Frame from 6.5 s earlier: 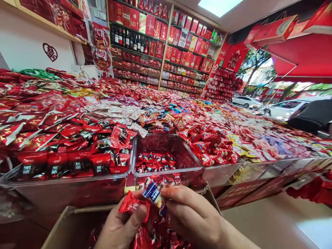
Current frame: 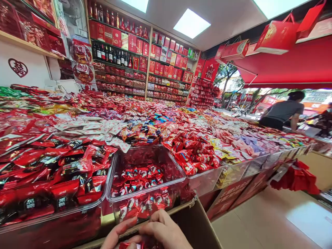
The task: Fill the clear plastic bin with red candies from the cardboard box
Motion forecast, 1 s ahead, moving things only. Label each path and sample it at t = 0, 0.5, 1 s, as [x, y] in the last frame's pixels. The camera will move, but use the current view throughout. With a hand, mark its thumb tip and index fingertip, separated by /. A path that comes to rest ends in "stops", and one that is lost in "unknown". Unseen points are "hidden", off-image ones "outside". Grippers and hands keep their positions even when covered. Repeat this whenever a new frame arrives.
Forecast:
right hand: outside/[135, 234] outside/[145, 238] [155, 230]/[153, 233]

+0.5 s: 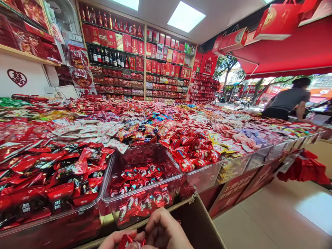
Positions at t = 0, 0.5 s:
right hand: outside/[142, 237] [149, 229]/[149, 232]

